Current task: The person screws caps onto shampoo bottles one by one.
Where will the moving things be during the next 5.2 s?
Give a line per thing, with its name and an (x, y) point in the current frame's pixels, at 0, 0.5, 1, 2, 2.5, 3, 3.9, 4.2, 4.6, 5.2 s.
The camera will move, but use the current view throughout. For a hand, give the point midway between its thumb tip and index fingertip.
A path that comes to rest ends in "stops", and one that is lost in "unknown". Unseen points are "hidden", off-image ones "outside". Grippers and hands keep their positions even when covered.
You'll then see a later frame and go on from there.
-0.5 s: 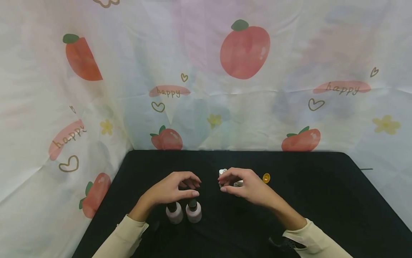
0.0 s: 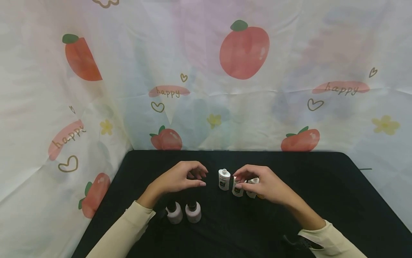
white shampoo bottle: (224, 180) (224, 180) (224, 180) (224, 180) (224, 180) (224, 179) (222, 174) (219, 166) (212, 162) (209, 163)
gold oval bottle cap: (275, 198) (275, 198) (275, 198) (275, 198) (275, 198) (274, 198) (276, 190) (275, 181) (271, 172) (262, 166)
left hand: (213, 179) (217, 175) (215, 179) (222, 169) (226, 170) (230, 173) (229, 170) (226, 164) (218, 158) (214, 155)
right hand: (242, 181) (263, 179) (273, 182) (281, 194) (279, 199) (279, 199) (280, 191) (279, 182) (276, 173) (268, 167)

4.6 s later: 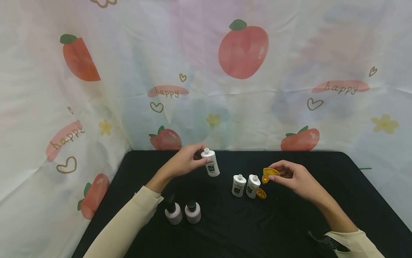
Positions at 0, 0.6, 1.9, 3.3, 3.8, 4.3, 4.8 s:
white shampoo bottle: (210, 163) (208, 163) (208, 161) (221, 173) stops
gold oval bottle cap: (271, 172) (262, 166) (252, 163) (233, 153) (231, 150) (229, 149) (224, 153)
left hand: (217, 158) (214, 155) (217, 155) (231, 173) stops
right hand: (276, 173) (268, 167) (258, 164) (240, 156) (238, 153) (236, 151) (230, 154)

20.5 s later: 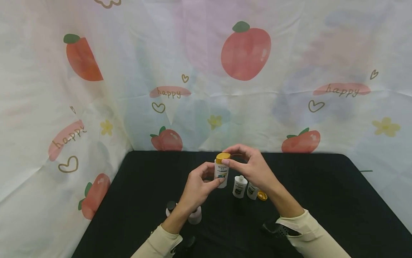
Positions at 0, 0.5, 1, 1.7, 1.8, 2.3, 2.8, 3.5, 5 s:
white shampoo bottle: (221, 173) (222, 173) (222, 173) (222, 174) (222, 173) (223, 173) (222, 173) (223, 174) (221, 184)
gold oval bottle cap: (223, 157) (224, 157) (224, 158) (224, 158) (224, 158) (224, 157) (223, 158) (224, 157) (221, 171)
right hand: (231, 158) (232, 158) (231, 159) (229, 159) (229, 158) (229, 158) (229, 158) (230, 158) (226, 170)

